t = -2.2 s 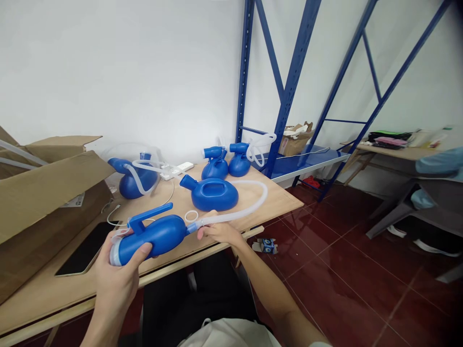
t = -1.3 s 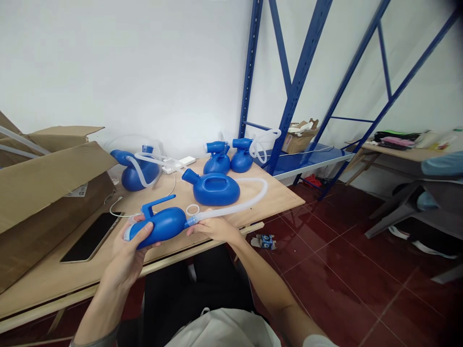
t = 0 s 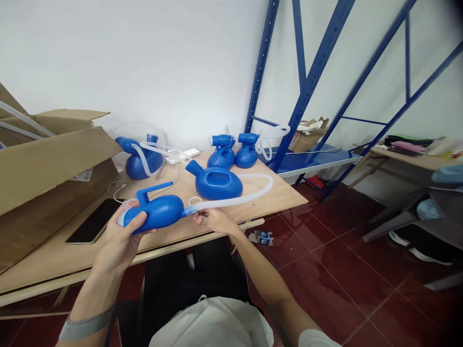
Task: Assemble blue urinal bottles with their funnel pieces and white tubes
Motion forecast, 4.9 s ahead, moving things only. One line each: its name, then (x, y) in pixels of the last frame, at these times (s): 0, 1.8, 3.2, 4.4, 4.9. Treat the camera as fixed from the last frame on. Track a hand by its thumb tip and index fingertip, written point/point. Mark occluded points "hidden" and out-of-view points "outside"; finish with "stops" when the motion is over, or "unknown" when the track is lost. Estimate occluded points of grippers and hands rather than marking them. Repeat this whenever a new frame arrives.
blue funnel piece with handle: (156, 213) (154, 212) (161, 213) (165, 218) hidden
white corrugated tube: (265, 191) (265, 191) (265, 197) (264, 202) hidden
left hand: (153, 213)/(138, 206) (155, 216)/(136, 206) (163, 218)/(143, 207) (162, 213)/(152, 207) unknown
right hand: (186, 220)/(193, 222) (189, 210)/(194, 219) (185, 217)/(183, 224) (192, 223)/(181, 231) (187, 228)/(182, 236)

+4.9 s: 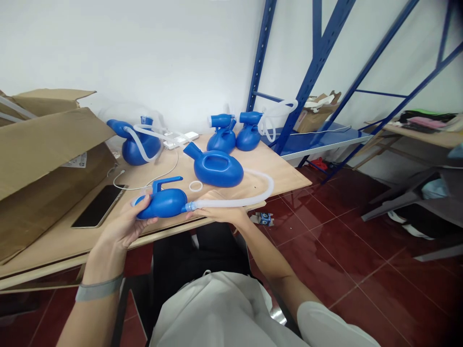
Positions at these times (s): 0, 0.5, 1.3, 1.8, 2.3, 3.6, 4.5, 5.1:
blue funnel piece with handle: hidden hidden (160, 200) (145, 180) (160, 193) (187, 185) stops
white corrugated tube: hidden hidden (270, 184) (249, 115) (260, 181) (259, 199) stops
white plastic ring: (195, 186) (195, 186) (195, 186) (196, 189) (211, 172) (184, 146) (192, 153) (195, 154)
right hand: (188, 211)/(184, 219) (195, 208)/(183, 216) (182, 208)/(182, 214) (195, 199)/(193, 196) (209, 184)/(202, 176) (208, 166)/(215, 148) (223, 157)/(218, 151) (226, 156)/(223, 151)

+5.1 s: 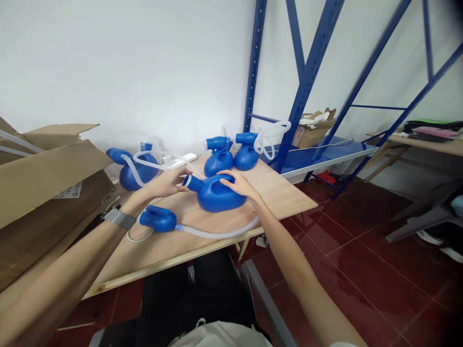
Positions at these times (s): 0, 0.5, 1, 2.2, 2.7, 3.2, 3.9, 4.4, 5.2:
blue funnel piece with handle: (159, 220) (159, 220) (159, 220) (159, 220) (159, 220) (159, 220) (159, 220) (143, 206) (92, 204)
blue urinal bottle: (220, 193) (233, 189) (233, 188) (232, 187) (230, 189) (230, 189) (231, 188) (235, 170) (247, 193)
white corrugated tube: (249, 227) (256, 215) (255, 214) (254, 210) (251, 215) (250, 216) (251, 215) (240, 197) (85, 166)
white plastic ring: (187, 180) (203, 176) (203, 176) hidden hidden hidden hidden hidden hidden
left hand: (193, 191)/(194, 175) (180, 184)/(191, 176) (177, 159)/(182, 152) (207, 168)/(205, 169) (214, 169)/(207, 175) (214, 170)/(208, 175) (188, 209)/(186, 193) (168, 204)/(159, 189) (111, 182)/(94, 179)
right hand: (221, 179)/(217, 174) (234, 176)/(233, 173) (233, 175)/(233, 171) (233, 170)/(234, 173) (213, 175)/(226, 175) (214, 174)/(228, 178) (218, 170)/(226, 173) (236, 156)/(241, 152) (237, 180)/(244, 174)

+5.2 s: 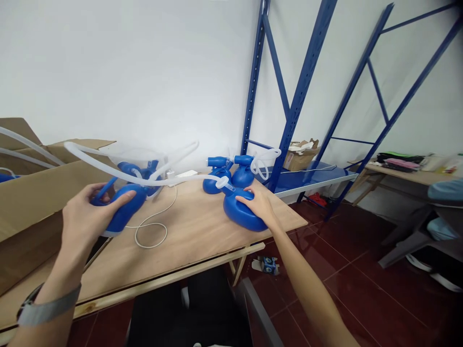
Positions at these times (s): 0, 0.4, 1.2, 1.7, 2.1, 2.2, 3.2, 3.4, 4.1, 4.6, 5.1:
blue funnel piece with handle: (124, 206) (174, 201) (217, 189) (217, 189) (217, 189) (217, 189) (217, 189) (214, 189) (206, 186) (184, 168) (195, 160)
blue urinal bottle: (245, 208) (231, 216) (228, 224) (229, 226) (229, 226) (229, 226) (221, 223) (217, 225) (201, 222) (183, 189) (187, 177)
white corrugated tube: (123, 175) (112, 179) (188, 171) (188, 171) (188, 171) (188, 171) (188, 171) (235, 169) (231, 262) (185, 209) (172, 181)
left hand: (132, 190)/(115, 187) (185, 201)/(172, 185) (213, 214)/(221, 215) (214, 222)/(220, 227) (221, 237)/(233, 219) (221, 237)/(233, 219) (137, 215)/(144, 200) (183, 208)/(180, 191) (177, 219)/(183, 214) (180, 229)/(179, 208) (170, 247)/(173, 232)
right hand: (236, 195)/(242, 191) (225, 197)/(224, 189) (222, 201)/(219, 197) (223, 204)/(222, 200) (230, 201)/(225, 200) (231, 200)/(226, 201) (228, 207)/(231, 196) (222, 212)/(229, 194) (199, 222)/(212, 202) (176, 192)/(187, 178) (181, 172)/(193, 165)

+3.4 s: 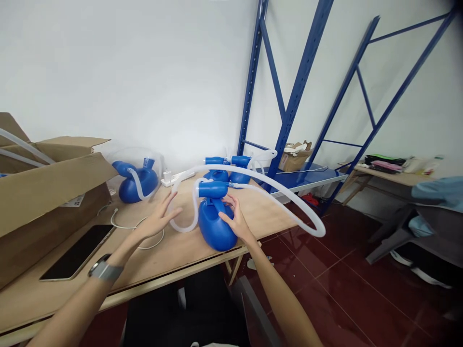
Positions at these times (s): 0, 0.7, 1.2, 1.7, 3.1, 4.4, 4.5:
blue funnel piece with handle: (213, 190) (205, 187) (182, 169) (193, 160) (196, 158) stops
blue urinal bottle: (217, 225) (202, 222) (181, 190) (185, 178) (191, 177) stops
white corrugated tube: (235, 170) (232, 261) (183, 210) (169, 182) (167, 169) stops
blue urinal bottle: (239, 177) (239, 177) (239, 177) (239, 177) (228, 210) (204, 228) (203, 228)
blue funnel piece with handle: (241, 161) (241, 161) (241, 161) (241, 161) (229, 186) (201, 194) (199, 194)
white corrugated tube: (262, 159) (262, 159) (262, 159) (262, 159) (274, 177) (255, 184) (255, 185)
white plastic ring: hidden hidden hidden hidden (218, 190) (187, 201) (184, 199)
left hand: (181, 208)/(178, 191) (175, 219)/(180, 215) (178, 230)/(176, 209) (167, 248)/(170, 233) (159, 238)/(157, 229) (194, 206)/(190, 206) (192, 205)/(189, 206)
right hand: (220, 212)/(227, 195) (197, 222)/(209, 203) (172, 192)/(184, 179) (178, 172)/(190, 166) (228, 212)/(227, 206) (198, 215)/(201, 194) (192, 214)/(192, 192)

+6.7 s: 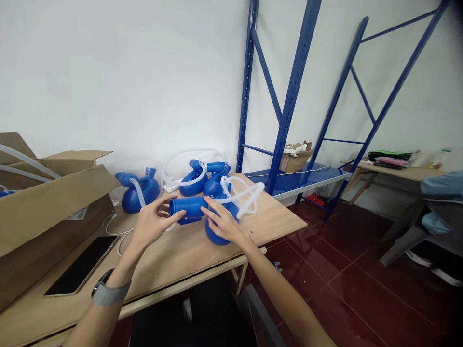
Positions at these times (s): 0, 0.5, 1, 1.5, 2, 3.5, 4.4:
blue funnel piece with handle: (189, 209) (195, 208) (190, 217) (184, 223) (183, 231) (206, 249) (204, 229)
white corrugated tube: (252, 196) (280, 198) (267, 198) (262, 194) (262, 195) (217, 232) (240, 196)
left hand: (186, 209)/(178, 196) (189, 212)/(185, 196) (193, 215)/(182, 209) (187, 220)/(174, 218) (189, 231)/(173, 224) (195, 219)/(196, 223) (203, 216)/(200, 203)
right hand: (212, 217)/(198, 205) (215, 200)/(211, 187) (212, 200)/(209, 201) (210, 202)/(205, 208) (207, 209)/(205, 207) (194, 245)/(198, 221) (205, 217)/(206, 203)

